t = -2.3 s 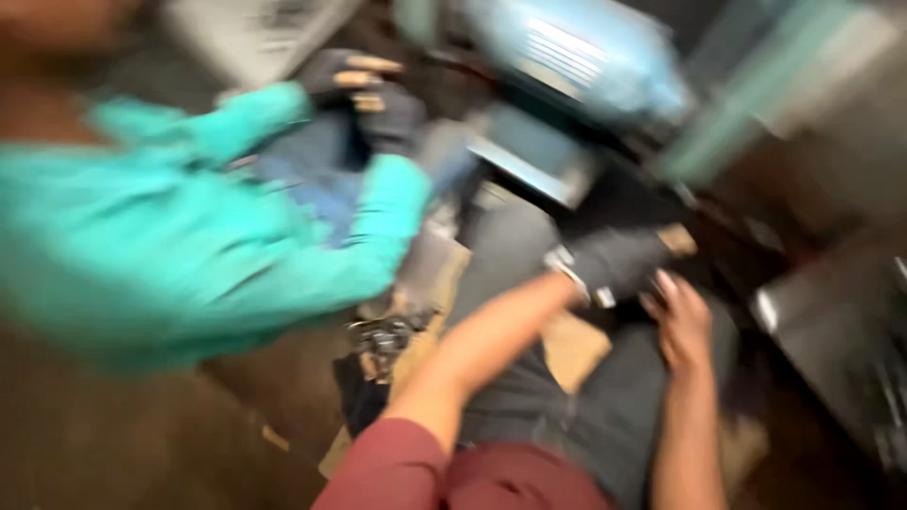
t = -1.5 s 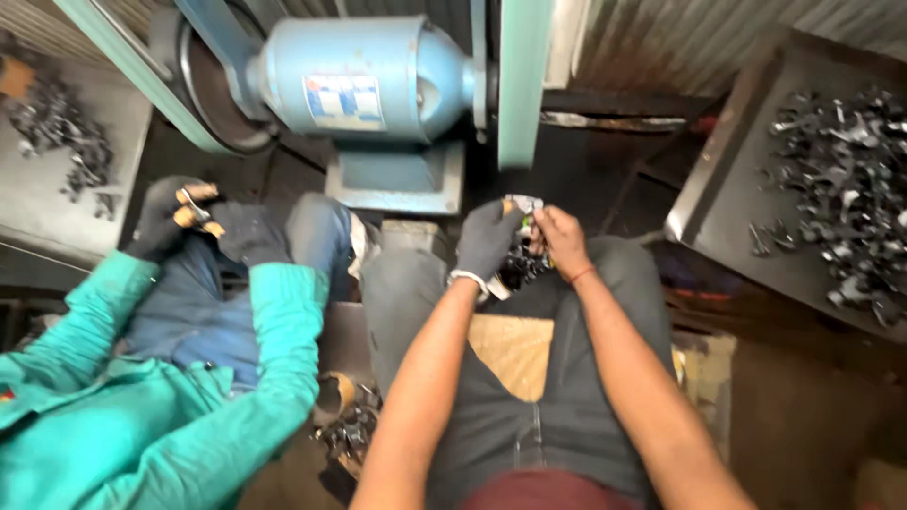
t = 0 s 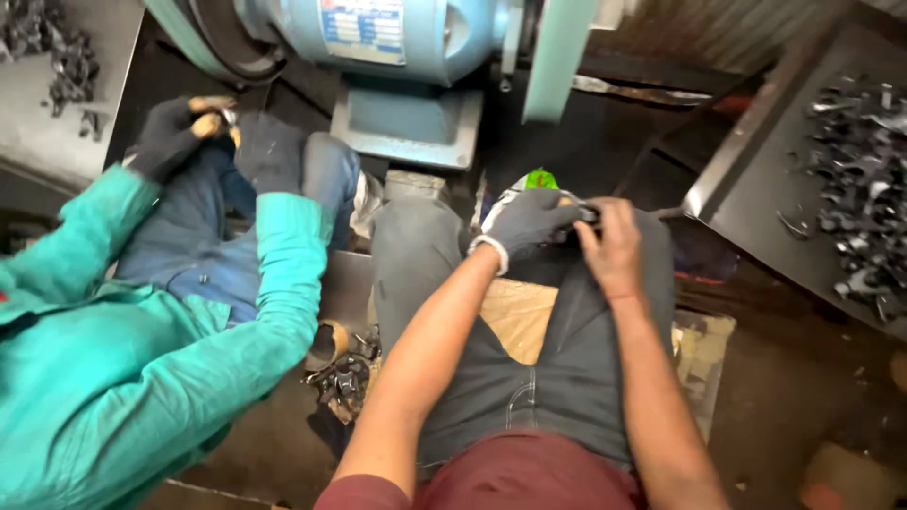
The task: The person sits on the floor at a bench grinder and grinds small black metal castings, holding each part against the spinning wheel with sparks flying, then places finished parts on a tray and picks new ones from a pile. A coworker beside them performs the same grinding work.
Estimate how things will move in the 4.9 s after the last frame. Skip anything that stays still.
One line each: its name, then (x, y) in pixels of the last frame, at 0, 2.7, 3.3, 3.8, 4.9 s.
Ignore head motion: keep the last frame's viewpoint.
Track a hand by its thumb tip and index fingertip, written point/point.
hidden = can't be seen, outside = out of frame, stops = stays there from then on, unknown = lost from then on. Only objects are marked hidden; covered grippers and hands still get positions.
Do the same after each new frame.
small black forked metal casting: (584, 213) hidden (540, 134) (584, 163) hidden
left hand: (580, 213)/(575, 222) (551, 156)/(549, 149) (535, 140)/(532, 148) (541, 159)/(536, 159) (511, 216)/(508, 212)

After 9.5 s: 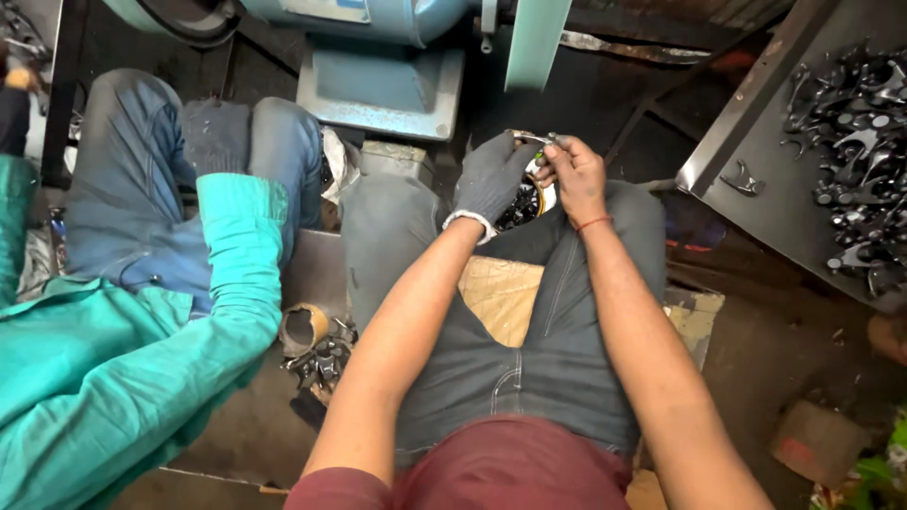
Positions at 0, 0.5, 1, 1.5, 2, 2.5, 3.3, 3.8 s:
small black forked metal casting: (540, 139) (531, 117) (537, 113) (565, 163) (556, 185) (559, 188) (532, 120) (538, 115)
left hand: (530, 143)/(520, 147) (524, 121)/(521, 122) (531, 118)/(531, 134) (552, 168)/(558, 155) (548, 186)/(562, 166) (559, 193)/(579, 164) (524, 126)/(519, 129) (528, 120)/(533, 132)
right hand: (551, 147)/(545, 145) (545, 123)/(539, 130) (550, 116)/(545, 122) (564, 177)/(582, 163) (550, 202)/(576, 187) (544, 207)/(576, 196) (546, 128)/(538, 134) (549, 119)/(544, 124)

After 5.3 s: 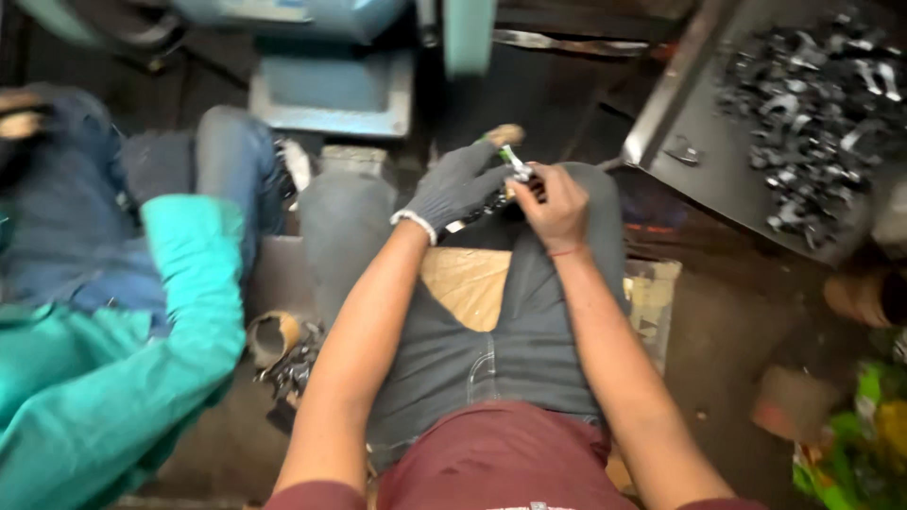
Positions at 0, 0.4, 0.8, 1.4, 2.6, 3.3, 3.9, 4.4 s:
small black forked metal casting: (517, 166) (673, 141) hidden hidden hidden hidden hidden hidden
small black forked metal casting: (683, 152) (686, 151) (690, 151) (518, 176) (465, 104) (502, 117) (587, 144) (720, 88)
left hand: (510, 171)/(501, 151) (489, 194)/(479, 191) (502, 186)/(499, 176) (512, 178)/(524, 161) (458, 107)/(463, 119) (489, 124)/(500, 126) (479, 191)/(472, 175) (508, 180)/(505, 165)
right hand: (511, 179)/(530, 167) (655, 151)/(673, 136) (685, 141)/(698, 138) (523, 192)/(530, 170) (482, 119)/(478, 136) (516, 130)/(520, 134) (562, 151)/(577, 144) (702, 75)/(720, 74)

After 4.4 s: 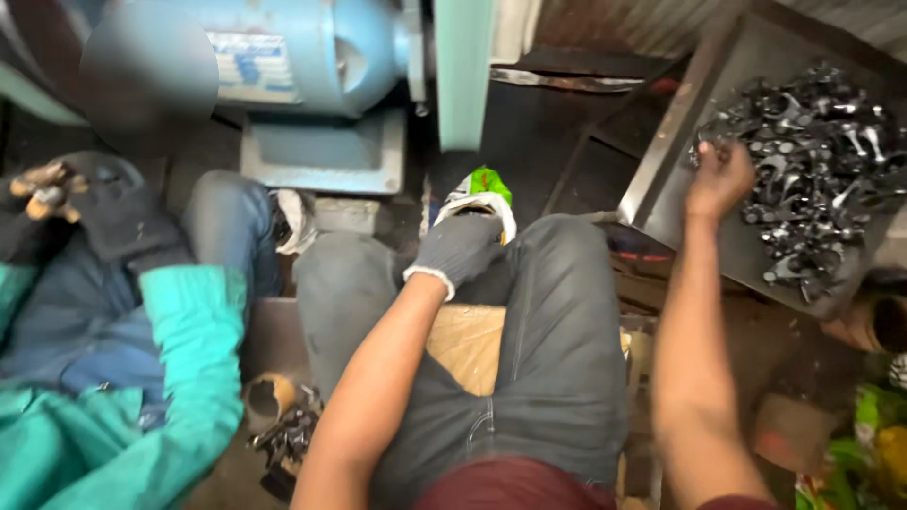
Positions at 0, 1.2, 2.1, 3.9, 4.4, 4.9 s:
small black forked metal casting: hidden (509, 227) (480, 166) hidden (515, 216) (501, 207)
left hand: (505, 243)/(503, 226) (494, 227)/(499, 212) (469, 174)/(476, 184) unknown
right hand: (694, 133)/(712, 132) (509, 234)/(515, 216) (491, 173)/(489, 185) unknown

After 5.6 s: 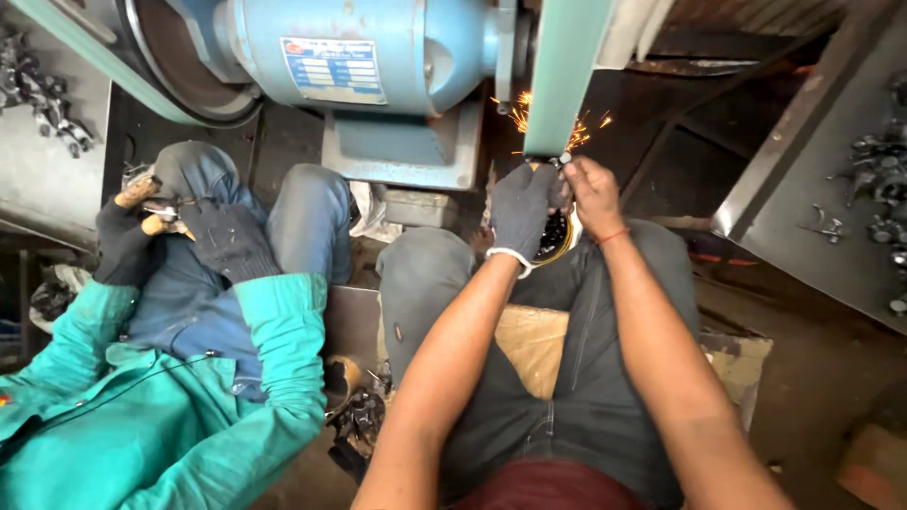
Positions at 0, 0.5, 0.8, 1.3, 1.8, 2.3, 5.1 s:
small black forked metal casting: (556, 160) (793, 199) hidden hidden hidden hidden hidden
small black forked metal casting: (825, 224) (822, 224) (820, 225) (596, 257) (583, 236) (540, 168) hidden
left hand: (545, 168)/(552, 178) (556, 225)/(545, 222) (592, 238)/(582, 234) (584, 256)/(594, 237) (569, 235)/(578, 219) (534, 176)/(538, 186) (557, 228)/(554, 221)
right hand: (564, 163)/(557, 178) (774, 199)/(810, 179) (814, 231)/(839, 216) (590, 265)/(599, 236) (591, 243)/(593, 237) (552, 170)/(541, 186) unknown

